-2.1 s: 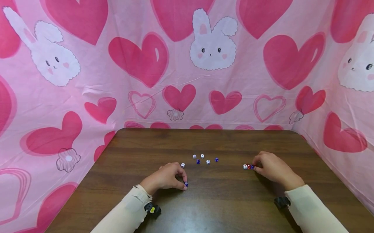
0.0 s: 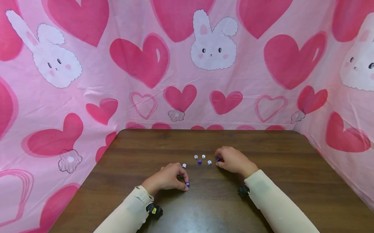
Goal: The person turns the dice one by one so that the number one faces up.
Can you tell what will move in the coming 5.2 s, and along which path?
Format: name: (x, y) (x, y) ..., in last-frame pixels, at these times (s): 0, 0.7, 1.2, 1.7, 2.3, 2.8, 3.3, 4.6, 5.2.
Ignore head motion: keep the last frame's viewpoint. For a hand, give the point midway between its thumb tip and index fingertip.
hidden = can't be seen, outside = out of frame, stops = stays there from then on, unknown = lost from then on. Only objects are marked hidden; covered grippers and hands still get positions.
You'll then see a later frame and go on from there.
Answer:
blue die: (218, 160) (216, 161) (219, 169) (223, 180) (224, 186) stops
right hand: (217, 163) (216, 165) (221, 172) (223, 184) (221, 189) stops

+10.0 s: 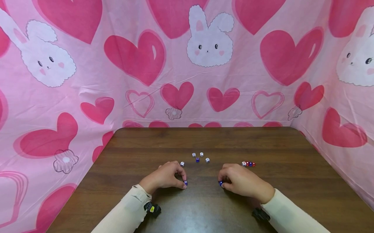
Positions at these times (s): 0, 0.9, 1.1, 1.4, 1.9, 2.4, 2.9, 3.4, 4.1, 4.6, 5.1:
blue die: (221, 183) (235, 164) (236, 163) (238, 163) (239, 163) (240, 163) (242, 164) (242, 164) hidden hidden hidden
right hand: (221, 186) (236, 168) (238, 165) (239, 165) (240, 166) (242, 166) (243, 167) (243, 167) (223, 166) (210, 164) (208, 168)

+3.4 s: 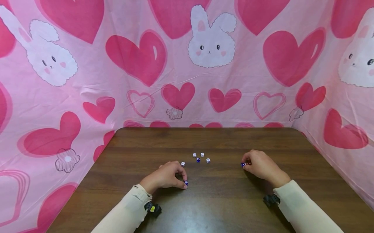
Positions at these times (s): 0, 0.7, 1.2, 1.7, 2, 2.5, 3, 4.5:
white die: (208, 161) (208, 161) (208, 161) (209, 166) (211, 171) (216, 184) (220, 193) (220, 193)
right hand: (244, 168) (224, 166) (211, 164) (209, 169) (211, 174) (217, 188) (221, 198) (222, 196)

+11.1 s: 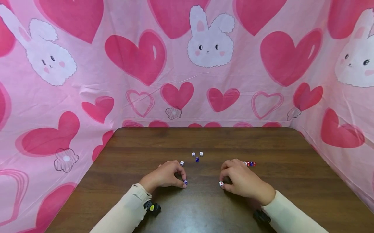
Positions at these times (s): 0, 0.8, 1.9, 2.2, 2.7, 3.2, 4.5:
white die: (221, 184) (232, 167) (239, 163) stops
right hand: (223, 188) (232, 170) (240, 166) (239, 166) (236, 165) (215, 166) (196, 164)

